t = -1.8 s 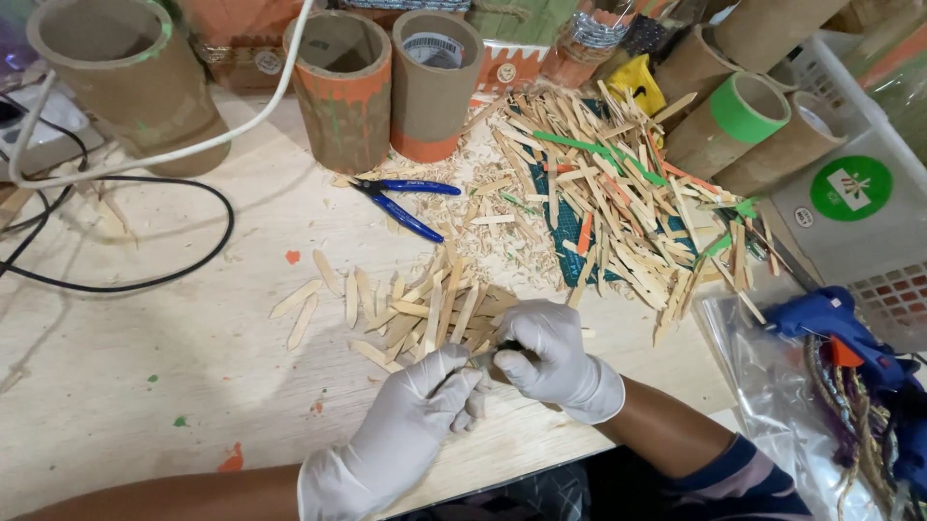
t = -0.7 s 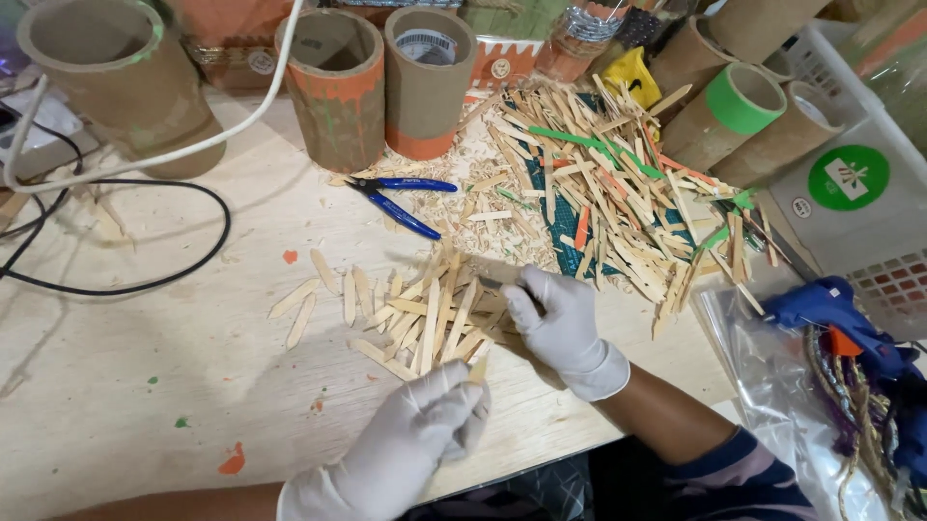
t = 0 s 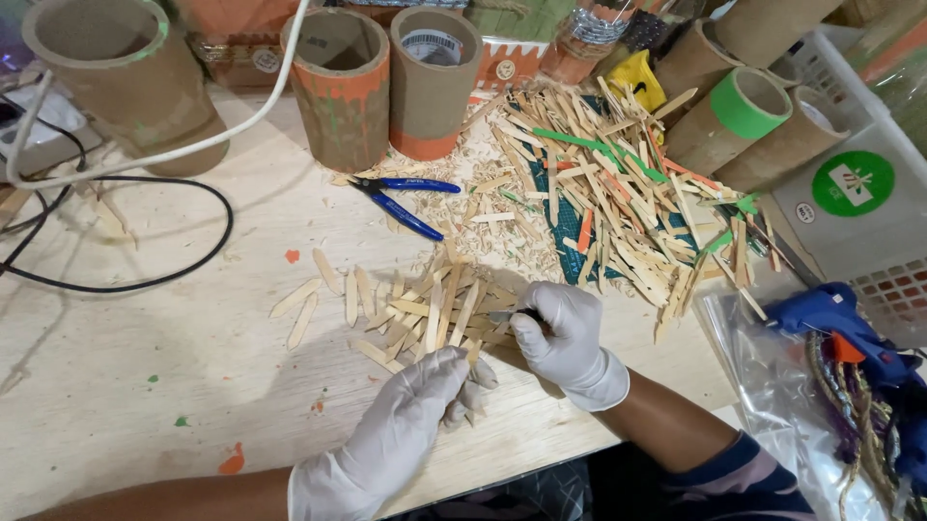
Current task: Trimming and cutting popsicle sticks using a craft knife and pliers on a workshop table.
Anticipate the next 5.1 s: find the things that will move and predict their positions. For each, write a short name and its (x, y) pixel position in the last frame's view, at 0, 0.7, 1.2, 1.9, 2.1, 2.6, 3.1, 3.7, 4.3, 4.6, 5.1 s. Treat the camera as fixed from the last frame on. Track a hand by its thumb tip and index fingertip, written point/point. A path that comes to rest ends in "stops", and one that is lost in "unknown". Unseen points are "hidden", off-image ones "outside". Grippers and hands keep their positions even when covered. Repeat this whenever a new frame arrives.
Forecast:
black craft knife: (521, 316) (498, 343) (493, 350) (513, 325) (500, 340) (495, 352) (530, 290) (516, 298) (496, 343) (517, 276) (494, 352)
wooden popsicle stick: (468, 365) (462, 369) (460, 391) (452, 370) (454, 389) (467, 401) (474, 413) (472, 413) (459, 385) (466, 408) (458, 399)
left hand: (465, 356)/(487, 386) (473, 361)/(477, 355) (469, 372)/(476, 367) (473, 354)/(473, 358) (473, 355)/(475, 373) (481, 377)/(471, 368) (494, 402)/(488, 390) (488, 405)/(484, 391) (477, 365)/(462, 363) (486, 395)/(465, 397) (475, 374)/(465, 374)
right hand: (517, 318)/(532, 328) (486, 354)/(505, 344) (485, 361)/(508, 346) (509, 326)/(519, 341) (495, 343)/(504, 344) (490, 361)/(509, 353) (522, 292)/(521, 300) (506, 301)/(501, 307) (491, 352)/(502, 311) (506, 290)/(520, 311) (486, 364)/(508, 350)

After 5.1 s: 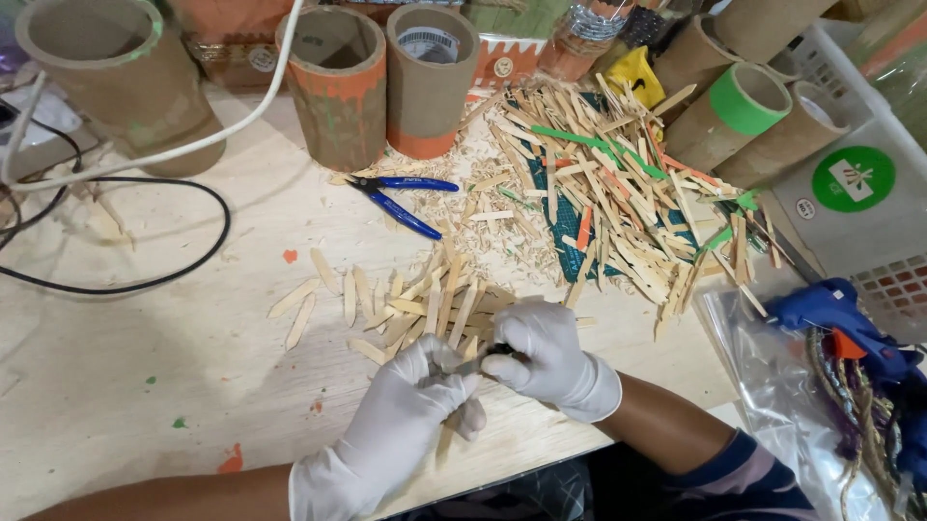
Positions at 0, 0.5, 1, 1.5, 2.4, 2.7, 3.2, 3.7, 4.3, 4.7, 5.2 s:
black craft knife: (492, 352) (518, 299) (499, 333) (496, 340) (548, 249) (536, 257) (532, 260) (560, 240) (561, 304) (563, 282) (696, 207)
wooden popsicle stick: (456, 399) (440, 344) (450, 369) (452, 381) (467, 397) (445, 380) hidden hidden hidden hidden hidden
pile of trimmed popsicle sticks: (430, 305) (430, 305) (430, 305) (430, 305) (430, 305) (430, 305) (430, 305) (424, 312) (433, 331) (429, 322) (439, 329)
left hand: (473, 374)/(464, 374) (432, 323)/(447, 336) (458, 351)/(465, 354) (465, 352)/(472, 356) (465, 373)/(476, 378) (458, 337)/(460, 337) (387, 255)/(362, 226) (487, 434)/(511, 384) (393, 282)/(394, 238) (359, 290)/(359, 236) (406, 268)/(411, 221)
right hand: (484, 364)/(506, 350) (510, 299)/(529, 319) (492, 342)/(500, 334) (490, 349)/(505, 333) (540, 256)/(551, 281) (534, 259)/(546, 280) (531, 261)/(540, 281) (555, 247)/(553, 272) (553, 334)/(549, 299) (544, 293)/(553, 277) (675, 208)/(688, 208)

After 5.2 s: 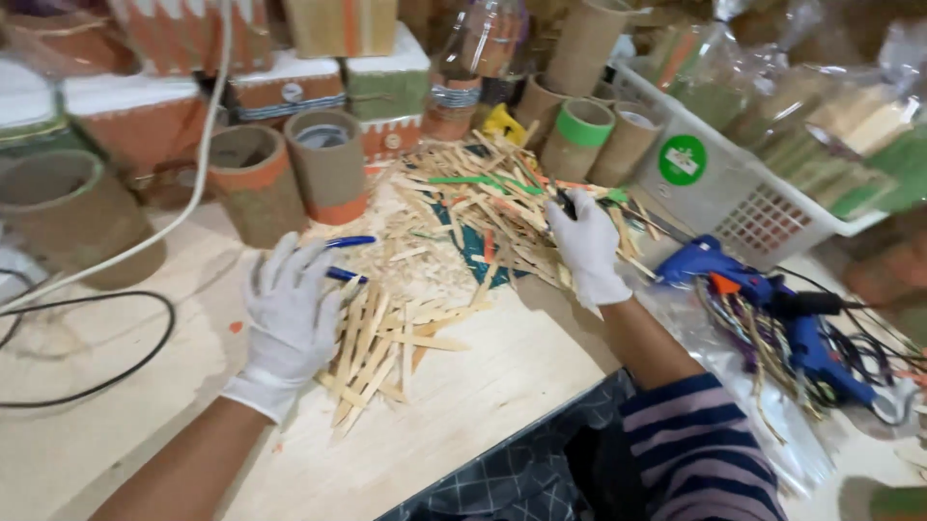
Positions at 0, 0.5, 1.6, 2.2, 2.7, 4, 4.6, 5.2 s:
black craft knife: (562, 200) (623, 191) (616, 196) (596, 210) (631, 192) (443, 278) (430, 289) (420, 321)
wooden popsicle stick: hidden hidden hidden hidden hidden (366, 305) (387, 317) (396, 337)
left hand: (338, 296)/(333, 257) (321, 278)/(318, 245) (324, 279)/(333, 263) (322, 281)/(330, 267) (321, 280)/(332, 264) (370, 295)/(367, 285) (390, 321)/(406, 322) (396, 334)/(409, 356)
right hand: (546, 205)/(559, 203) (604, 201)/(609, 211) (600, 197)/(608, 190) (588, 216)/(592, 208) (646, 201)/(640, 191) (432, 295)/(431, 291) (433, 300)/(430, 294) (418, 320)/(433, 326)

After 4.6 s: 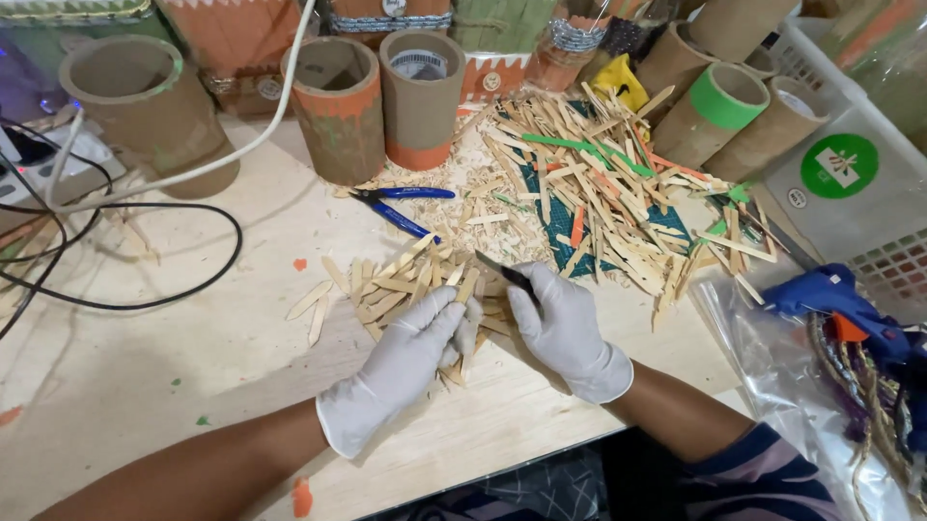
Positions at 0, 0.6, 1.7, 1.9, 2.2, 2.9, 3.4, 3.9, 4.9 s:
black craft knife: (511, 275) (496, 311) (505, 320) (560, 242) (516, 295) (498, 327) (565, 235) (524, 294) (564, 224)
wooden popsicle stick: (462, 300) (470, 326) (465, 364) (466, 396) (463, 342) (469, 367) (513, 444) (473, 329) (507, 414)
left hand: (465, 304)/(480, 308) (471, 322)/(481, 350) (475, 349)/(448, 373) (468, 390)/(452, 420) (468, 340)/(472, 363) (477, 348)/(482, 376) (518, 452)/(490, 491) (467, 320)/(483, 360) (515, 415)/(515, 453)
right hand: (514, 289)/(510, 280) (496, 312)/(509, 318) (506, 331)/(526, 311) (549, 238)/(562, 257) (523, 303)/(541, 303) (505, 332)/(519, 328) (563, 234)/(566, 246) (530, 300)/(545, 306) (573, 227)/(583, 245)

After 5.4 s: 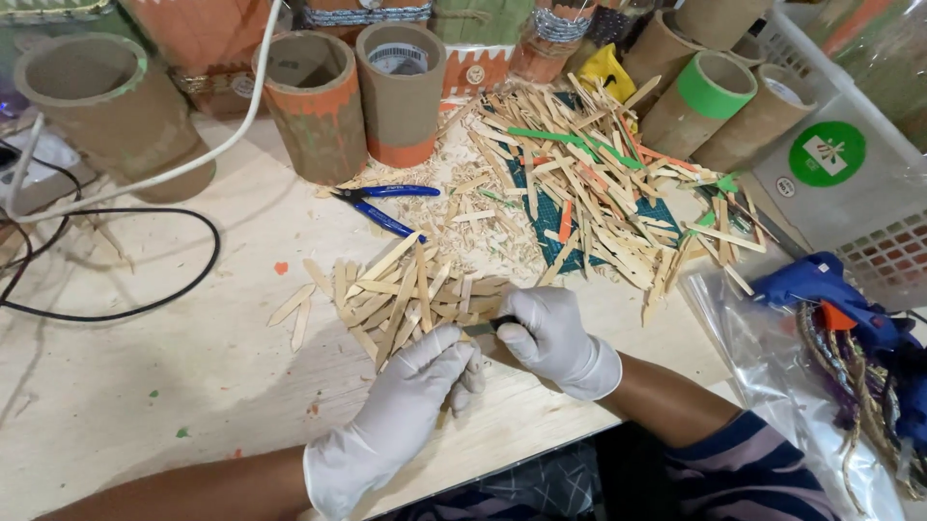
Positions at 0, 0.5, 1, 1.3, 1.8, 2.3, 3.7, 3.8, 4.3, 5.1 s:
black craft knife: (497, 324) (492, 340) (508, 283) (503, 303) (483, 330) (528, 240) (485, 323) (480, 328) (484, 340) (518, 250)
wooden popsicle stick: (463, 362) (468, 394) (452, 339) (455, 337) (455, 390) (516, 455) (450, 370) (451, 377) (458, 400) (458, 349)
left hand: (466, 347)/(476, 368) (471, 369)/(472, 401) (457, 339)/(466, 361) (459, 338)/(467, 362) (466, 349)/(478, 372) (511, 474)/(534, 444) (461, 343)/(467, 366) (463, 344)/(468, 370) (467, 366)/(465, 399) (462, 353)/(469, 379)
right hand: (504, 331)/(506, 326) (498, 351)/(506, 329) (514, 291)/(526, 297) (512, 309)/(512, 309) (488, 335)/(496, 326) (527, 242)/(539, 259) (496, 330)/(497, 332) (491, 336)/(490, 331) (491, 350)/(503, 334) (526, 258)/(531, 274)

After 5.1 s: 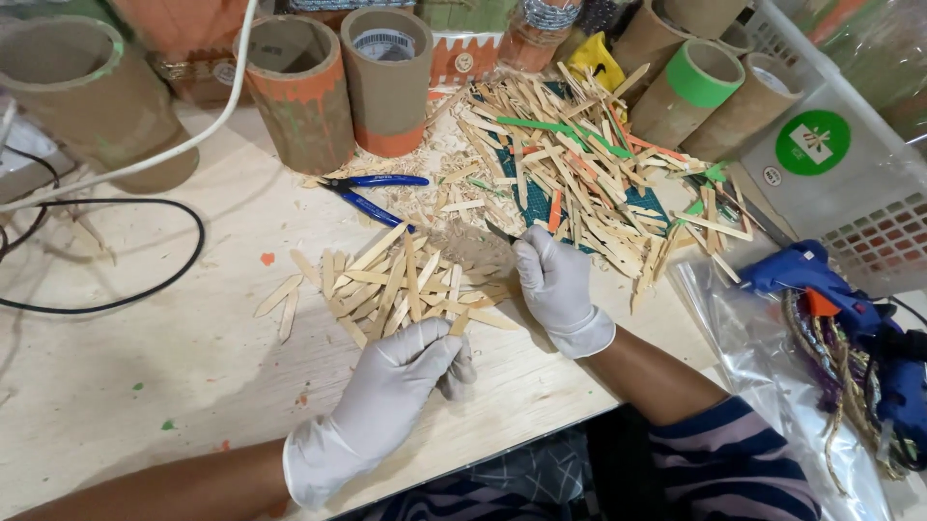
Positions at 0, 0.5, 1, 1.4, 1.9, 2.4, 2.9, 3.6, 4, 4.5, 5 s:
black craft knife: (511, 239) (517, 238) (511, 249) (507, 262) (485, 302) (483, 311) (477, 307) (497, 241) (499, 299) (482, 322) (497, 256)
wooden popsicle stick: (453, 336) (438, 325) hidden hidden hidden hidden hidden hidden hidden hidden hidden
wooden popsicle stick: hidden hidden (431, 250) (452, 281) (469, 303) (458, 307) (457, 322) (476, 394) (455, 320) (458, 355) (454, 317)
left hand: (457, 340)/(465, 365) (429, 300)/(452, 297) (435, 298)/(442, 298) (446, 319)/(436, 257) (458, 324)/(478, 325) (452, 320)/(457, 317) (452, 319)/(470, 340) (488, 391)/(485, 423) (456, 330)/(461, 354) (463, 335)/(468, 364) (448, 323)/(474, 340)
right hand: (520, 246)/(525, 263) (527, 245)/(533, 265) (522, 252)/(524, 273) (513, 262)/(517, 286) (491, 304)/(492, 312) (491, 316)/(494, 320) (482, 311)/(492, 316) (502, 254)/(507, 262) (508, 308)/(506, 309) (488, 332)/(499, 317) (501, 265)/(517, 274)

